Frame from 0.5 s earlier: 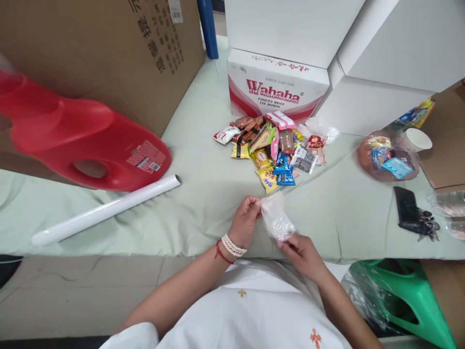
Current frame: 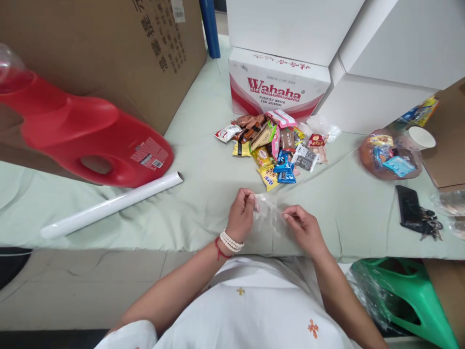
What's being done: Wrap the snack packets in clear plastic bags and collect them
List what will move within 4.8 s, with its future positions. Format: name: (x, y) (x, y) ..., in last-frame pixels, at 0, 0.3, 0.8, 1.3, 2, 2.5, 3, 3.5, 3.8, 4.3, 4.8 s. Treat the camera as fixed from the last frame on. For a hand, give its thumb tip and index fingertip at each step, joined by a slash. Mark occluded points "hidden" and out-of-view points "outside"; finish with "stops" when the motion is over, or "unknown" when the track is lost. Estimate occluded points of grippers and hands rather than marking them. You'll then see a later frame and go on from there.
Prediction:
clear plastic bag: (267, 212) (280, 222) (281, 244) (283, 232) (282, 232) (285, 220) (269, 226) (292, 233) (278, 223) (267, 213) (284, 216)
left hand: (256, 195)/(255, 202) (249, 195)/(244, 197) (295, 223)/(286, 221) (282, 212)/(281, 218) (256, 210)/(254, 215) (269, 221)/(269, 221) (231, 217)/(236, 218) (293, 252)/(285, 214) (259, 206)/(259, 212) (240, 191)/(233, 184) (247, 222)/(250, 198)
right hand: (284, 213)/(283, 217) (304, 210)/(305, 214) (294, 239)/(293, 243) (300, 231)/(305, 221) (293, 214)/(293, 220) (298, 208)/(297, 216) (312, 207)/(311, 215) (301, 204)/(297, 210) (305, 201)/(302, 210) (299, 204)/(302, 216) (320, 186)/(321, 190)

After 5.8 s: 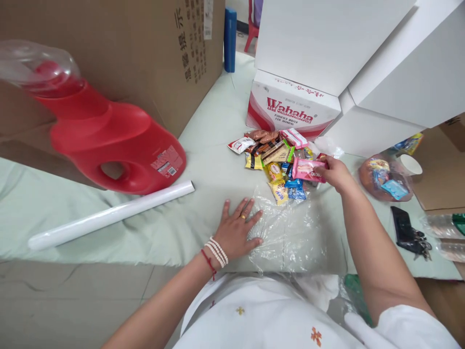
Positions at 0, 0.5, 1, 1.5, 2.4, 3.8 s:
clear plastic bag: (289, 233) (289, 233) (289, 233) (289, 233) (282, 242) (289, 223)
green-edged cracker packet: (277, 152) (278, 153) (287, 233) (285, 236) (289, 229) (289, 229)
pink wafer packet: (308, 170) (314, 179) stops
left hand: (263, 241)/(263, 213) (263, 241)/(262, 212) (257, 253)/(256, 215) (256, 252)/(256, 213) (243, 229)/(246, 219) (258, 215)/(265, 206)
right hand: (315, 169)/(319, 162) (291, 157)/(284, 149) (296, 232)/(293, 215) (292, 244)/(284, 227) (314, 268)/(305, 265) (283, 201)/(283, 192)

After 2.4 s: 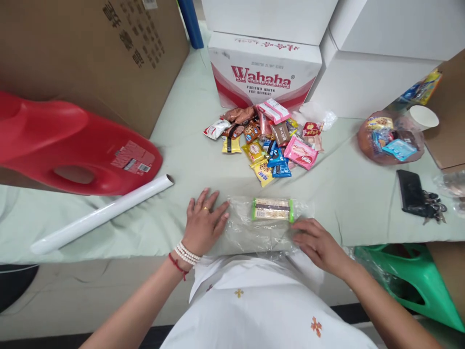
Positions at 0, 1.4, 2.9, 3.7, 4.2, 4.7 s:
clear plastic bag: (266, 223) (273, 203) (272, 208) (271, 205) (265, 210) (280, 200)
green-edged cracker packet: (272, 209) (272, 209) (270, 208) (271, 205) (265, 211) (280, 199)
left hand: (225, 215)/(229, 206) (236, 199)/(242, 189) (253, 201)/(250, 207) (271, 209)/(262, 198) (270, 204)/(264, 200) (289, 200)/(285, 195)
right hand: (300, 244)/(290, 243) (265, 182)/(265, 172) (273, 225)/(256, 215) (285, 206)/(281, 208) (267, 230)/(267, 199) (290, 203)/(284, 191)

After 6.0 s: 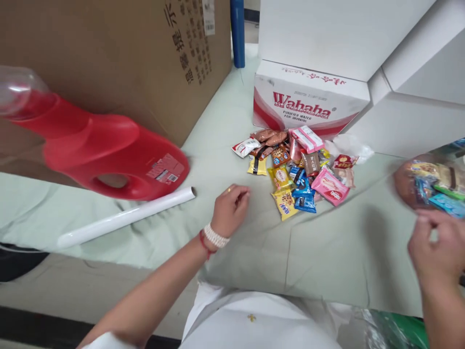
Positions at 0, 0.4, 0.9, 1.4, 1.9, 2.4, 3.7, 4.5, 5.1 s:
clear plastic bag: hidden hidden hidden (322, 229) (320, 239) (305, 247) (316, 262) (324, 260) (339, 260)
folded clear plastic bag: hidden hidden hidden (304, 214) (281, 213) stops
left hand: (247, 195)/(252, 194) (322, 161)/(328, 162) (335, 146)/(335, 146) (319, 222)/(303, 221) (304, 251)/(296, 244) (303, 257)/(290, 260) (305, 264)/(294, 265) (275, 259)/(266, 259) (329, 263)/(328, 260)
right hand: (410, 231)/(404, 225) (389, 304)/(381, 295) (405, 331)/(395, 320) (330, 246)/(327, 235) (334, 245)/(325, 244) (323, 258)/(317, 257) (322, 268)/(318, 266) (386, 275)/(383, 273) (374, 267)/(372, 267)

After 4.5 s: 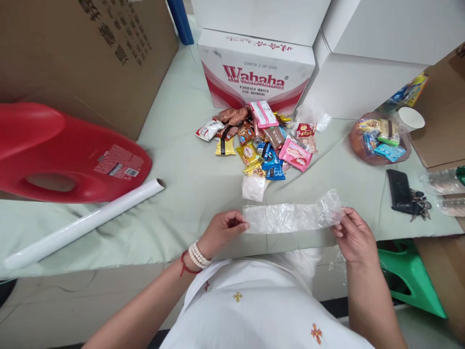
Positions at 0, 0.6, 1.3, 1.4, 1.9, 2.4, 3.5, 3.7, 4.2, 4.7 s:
clear plastic bag: (292, 215) (300, 209) (286, 248) (287, 250) (282, 228) (293, 236) (299, 241) (300, 241) (300, 244) (289, 216)
left hand: (250, 224)/(243, 227) (292, 214)/(292, 212) (258, 266)/(259, 270) (257, 266)/(260, 266) (253, 221)/(259, 205) (294, 211)/(291, 213) (292, 212)/(291, 222) (292, 214)/(291, 223) (275, 196)/(275, 208) (263, 191)/(257, 199)
right hand: (338, 213)/(339, 214) (325, 206)/(325, 208) (291, 233)/(289, 223) (281, 225)/(281, 215) (287, 216)/(289, 219) (288, 220)/(288, 219) (295, 208)/(294, 211) (294, 208)/(293, 211) (302, 210)/(303, 213) (314, 209)/(316, 211)

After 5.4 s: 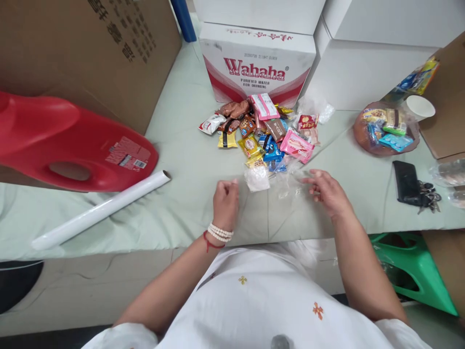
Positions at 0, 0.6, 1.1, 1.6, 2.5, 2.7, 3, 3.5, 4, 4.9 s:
pink wafer packet: (297, 146) (297, 146) (297, 146) (297, 146) (277, 93) (262, 104) (267, 101) (306, 197) (285, 197) (281, 200)
pink and white wafer packet: (264, 107) (264, 107) (264, 107) (264, 107) (264, 107) (256, 101) (260, 110) (294, 196) (273, 196) hidden
clear plastic bag: (280, 192) (292, 183) (295, 198) (309, 209) (294, 206) (294, 206) (294, 206) (294, 206) (294, 206) (279, 208)
left hand: (239, 179)/(237, 191) (273, 181)/(269, 188) (256, 202)/(250, 195) (272, 225)/(283, 212) (270, 219)/(274, 201) (270, 215)/(274, 199) (269, 213)/(274, 198) (270, 199)/(272, 181) (264, 207)/(267, 186) (232, 224)/(254, 211)
right hand: (312, 172)/(308, 174) (305, 197)/(307, 199) (328, 204)/(330, 207) (348, 221)/(352, 226) (269, 106)/(284, 108) (256, 117)/(268, 104) (270, 115)/(282, 97) (315, 209)/(309, 191) (296, 211)/(286, 189) (294, 243)/(289, 209)

